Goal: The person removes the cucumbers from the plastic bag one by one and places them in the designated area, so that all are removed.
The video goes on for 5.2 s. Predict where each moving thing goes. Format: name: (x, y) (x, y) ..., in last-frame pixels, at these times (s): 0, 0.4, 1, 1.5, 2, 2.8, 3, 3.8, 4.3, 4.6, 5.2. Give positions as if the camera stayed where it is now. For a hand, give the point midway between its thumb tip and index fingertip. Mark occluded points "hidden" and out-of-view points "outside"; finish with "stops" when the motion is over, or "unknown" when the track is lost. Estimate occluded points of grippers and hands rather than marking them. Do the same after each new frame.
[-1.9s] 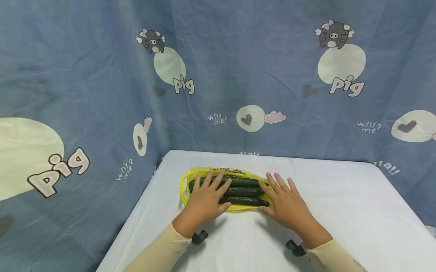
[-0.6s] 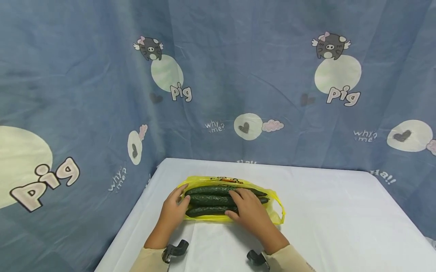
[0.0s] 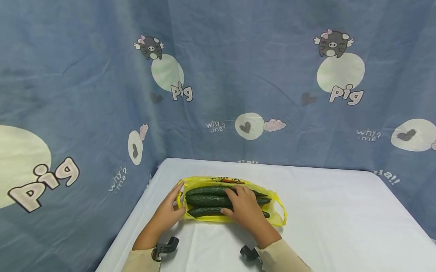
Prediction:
long dark green cucumber: (225, 202) (225, 202) (225, 201) (225, 202) (224, 202) (223, 201) (221, 201) (237, 198) (254, 194) (267, 193) (308, 192)
right hand: (216, 199) (217, 201) (218, 201) (217, 203) (218, 203) (214, 202) (213, 202) (230, 199) (256, 196) (270, 196) (295, 193)

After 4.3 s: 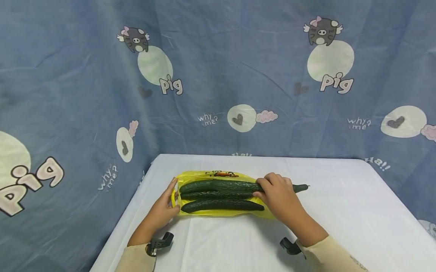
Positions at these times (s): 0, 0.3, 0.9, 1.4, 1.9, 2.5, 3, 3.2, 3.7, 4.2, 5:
long dark green cucumber: (245, 187) (259, 186) (299, 183) (314, 183) (323, 187) (322, 192) (322, 194) stops
right hand: (249, 189) (262, 188) (287, 184) (303, 184) (310, 187) (310, 192) (310, 194) (310, 194) (305, 187) (289, 181) (249, 189)

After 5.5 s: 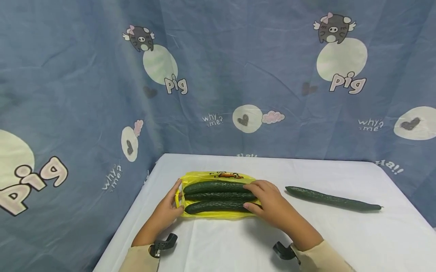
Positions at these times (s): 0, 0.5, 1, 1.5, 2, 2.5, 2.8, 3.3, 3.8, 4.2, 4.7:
thick dark green cucumber: (223, 186) (223, 186) (223, 186) (223, 186) (224, 186) (224, 186) (224, 186) (223, 186) (223, 188) (221, 191) (218, 193)
right hand: (237, 195) (225, 195) (218, 193) (216, 187) (212, 186) (210, 186) (211, 186) (211, 187) (209, 188) (207, 192) (207, 194)

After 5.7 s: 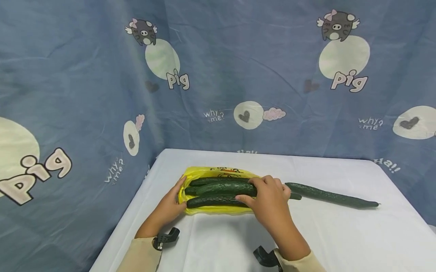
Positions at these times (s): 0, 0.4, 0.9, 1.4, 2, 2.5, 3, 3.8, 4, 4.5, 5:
thick dark green cucumber: (247, 189) (265, 192) (288, 195) (307, 195) (322, 198) (329, 200) stops
right hand: (235, 190) (253, 192) (274, 192) (291, 193) (304, 195) (311, 197) (315, 197) (315, 199) (315, 201) (315, 200) (315, 190)

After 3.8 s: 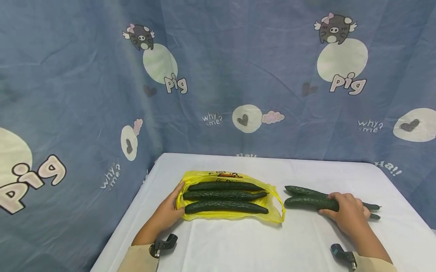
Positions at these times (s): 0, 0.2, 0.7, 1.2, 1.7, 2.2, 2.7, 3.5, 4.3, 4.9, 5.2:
right hand: (315, 203) (315, 205) (315, 204) (314, 194) (296, 189) (268, 193) (240, 196) (216, 199) (207, 204) stops

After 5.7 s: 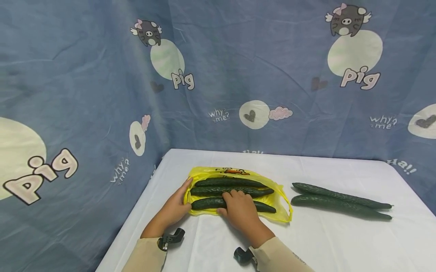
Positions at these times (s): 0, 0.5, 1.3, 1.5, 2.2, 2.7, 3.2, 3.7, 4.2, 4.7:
slightly curved dark green cucumber: (233, 203) (234, 203) (234, 200) (233, 200) (242, 197) (263, 195) (295, 197) (323, 204) (344, 207) (351, 211)
right hand: (214, 202) (215, 203) (215, 201) (214, 201) (222, 197) (244, 196) (274, 197) (299, 200) (316, 201) (322, 205)

